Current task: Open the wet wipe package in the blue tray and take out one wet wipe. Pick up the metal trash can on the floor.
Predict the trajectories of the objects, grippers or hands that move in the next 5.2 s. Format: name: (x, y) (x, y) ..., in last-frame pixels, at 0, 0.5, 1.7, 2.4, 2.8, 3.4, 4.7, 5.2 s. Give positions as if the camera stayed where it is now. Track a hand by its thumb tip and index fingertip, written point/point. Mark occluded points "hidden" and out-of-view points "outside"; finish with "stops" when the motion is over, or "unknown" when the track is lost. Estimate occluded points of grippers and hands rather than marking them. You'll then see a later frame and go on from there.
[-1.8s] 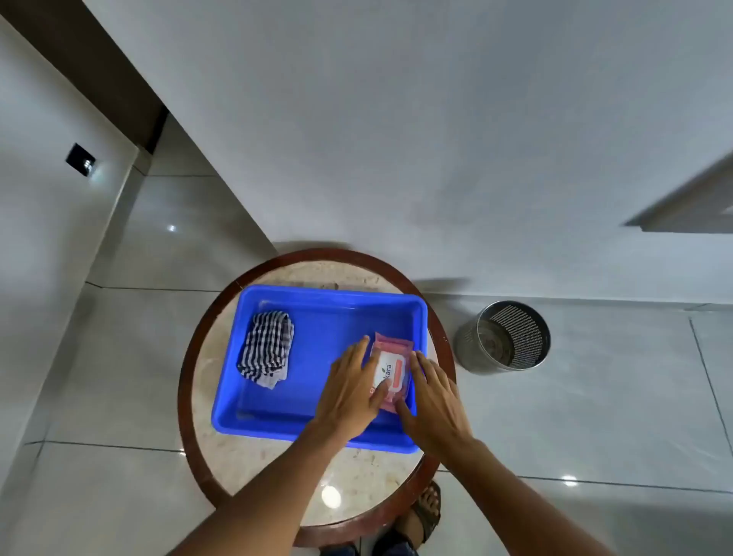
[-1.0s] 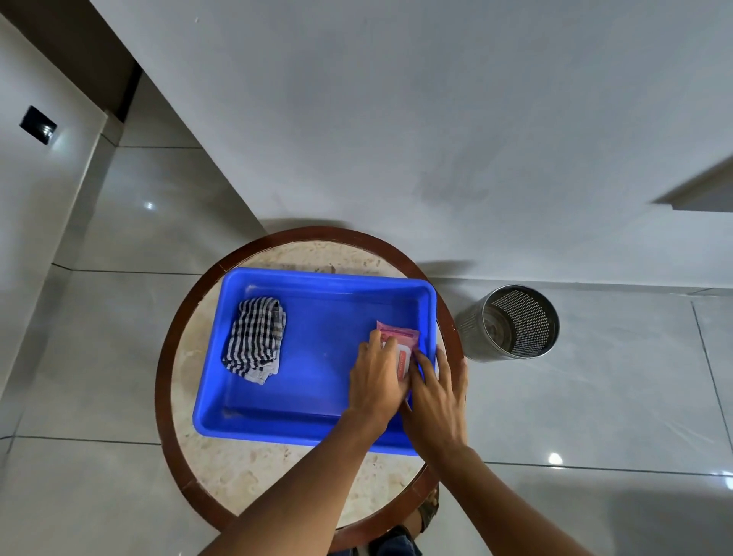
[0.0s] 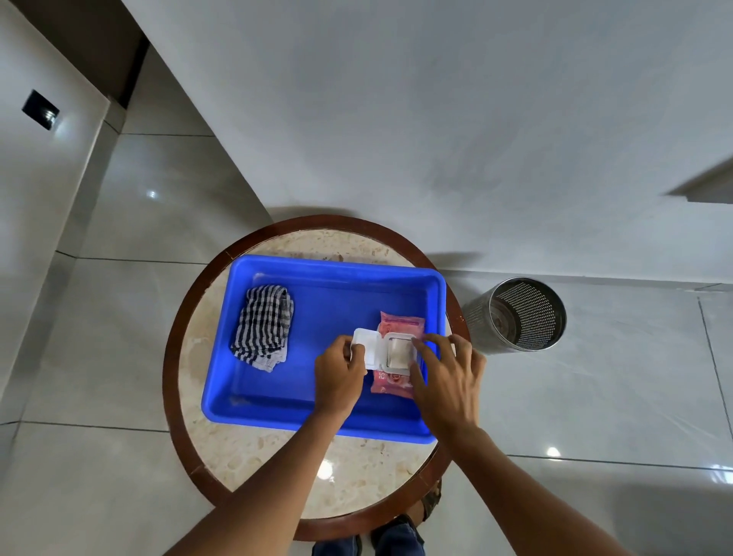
pink wet wipe package with white flip lid: (399, 354) (396, 354) (396, 355) (398, 339) stops
white wet wipe: hidden hidden (412, 351) (445, 372) (487, 383) (560, 366) (615, 379) (629, 332)
perforated metal trash can: (518, 316) (518, 316) (518, 316) (518, 316) (518, 316) (518, 316) (538, 317) (615, 344)
left hand: (356, 347)/(359, 353) (352, 349)/(355, 355) (361, 347)/(362, 353) (435, 363)/(444, 369) (482, 379)/(476, 370) (537, 358)/(530, 357) (539, 333)/(538, 334) (606, 333)/(612, 331)
right hand: (412, 369)/(420, 351) (398, 359)/(408, 337) (405, 354)/(413, 350) (455, 371)/(459, 364) (501, 362)/(486, 357) (567, 380)/(553, 366) (619, 386)/(612, 379) (617, 350)/(626, 328)

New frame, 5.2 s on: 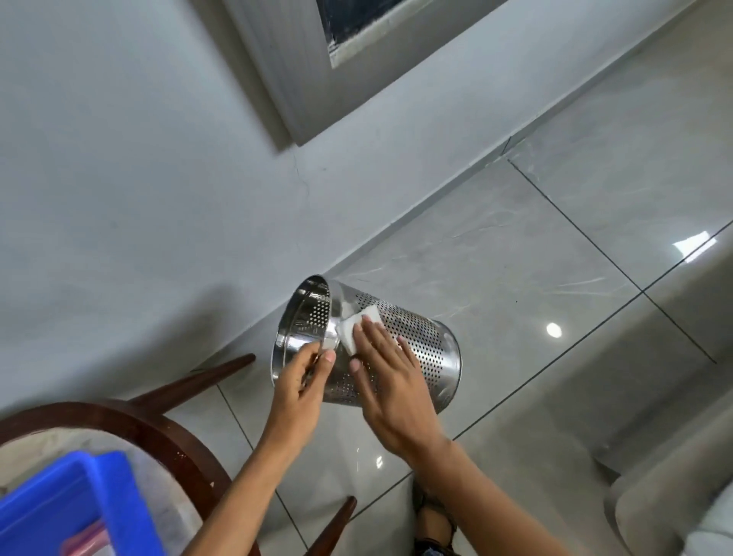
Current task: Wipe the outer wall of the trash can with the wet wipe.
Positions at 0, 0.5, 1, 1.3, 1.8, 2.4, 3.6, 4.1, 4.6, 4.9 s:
white wet wipe: (360, 328) (381, 297) (341, 310) (331, 303) (349, 308) (406, 325) (420, 355) (349, 385) (351, 353) (358, 340)
perforated metal trash can: (364, 344) (362, 359) (353, 336) (353, 330) (359, 330) (313, 321) (320, 353) (317, 352) (330, 353) (326, 354)
left hand: (332, 353)/(341, 341) (325, 357)/(339, 347) (308, 344)/(320, 330) (307, 333)/(318, 320) (310, 324)/(323, 316) (318, 360)/(330, 351) (311, 351)/(322, 355) (313, 332)/(320, 334) (314, 328)/(321, 325) (323, 336)/(330, 332)
right hand: (354, 363)/(357, 323) (390, 307)/(387, 297) (337, 354)/(343, 305) (336, 359)/(338, 301) (340, 353)/(356, 301) (401, 341)/(403, 319) (409, 370)/(421, 354) (311, 475)/(336, 399) (330, 436)/(351, 366) (344, 396)/(364, 340)

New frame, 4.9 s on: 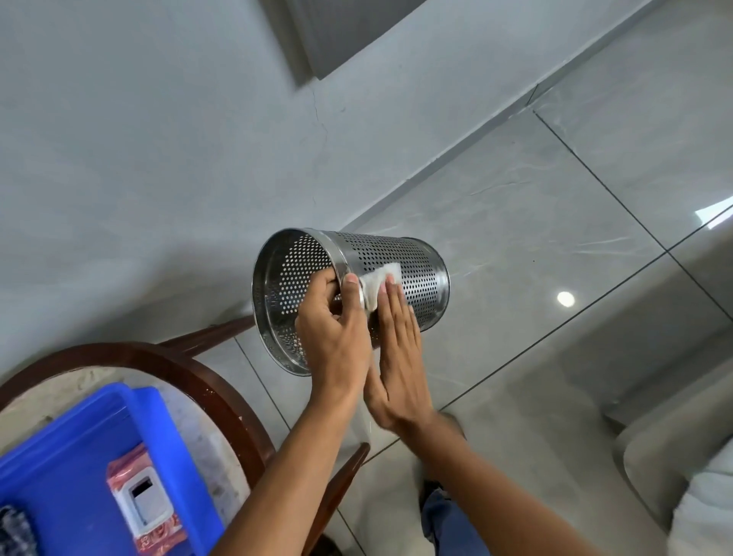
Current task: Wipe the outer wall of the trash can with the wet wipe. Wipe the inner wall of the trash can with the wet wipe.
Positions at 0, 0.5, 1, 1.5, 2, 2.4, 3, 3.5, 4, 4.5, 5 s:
white wet wipe: (380, 283) (422, 289) (419, 324) (439, 267) (373, 241) hidden hidden hidden (405, 247) (417, 265) (389, 278)
perforated metal trash can: (349, 296) (347, 294) (344, 288) (343, 286) (338, 305) (333, 313) (341, 283) (337, 285) (337, 279) (345, 281) (345, 287)
left hand: (347, 276)/(354, 273) (339, 272)/(346, 265) (347, 273)/(350, 268) (351, 281)/(356, 280) (372, 360)/(371, 340) (366, 388)/(367, 367) (364, 369)/(372, 346) (356, 369)/(364, 348) (359, 341)/(365, 323) (362, 335)/(367, 319) (363, 343)/(371, 327)
right hand: (367, 336)/(386, 284) (405, 322)/(428, 290) (426, 317)/(408, 315) (445, 265)/(431, 261) (400, 251)/(371, 246) (400, 260)/(371, 255) (421, 235)/(385, 230) (410, 244)/(386, 248) (408, 247)/(402, 244) (419, 266)/(418, 265) (397, 279)/(391, 275)

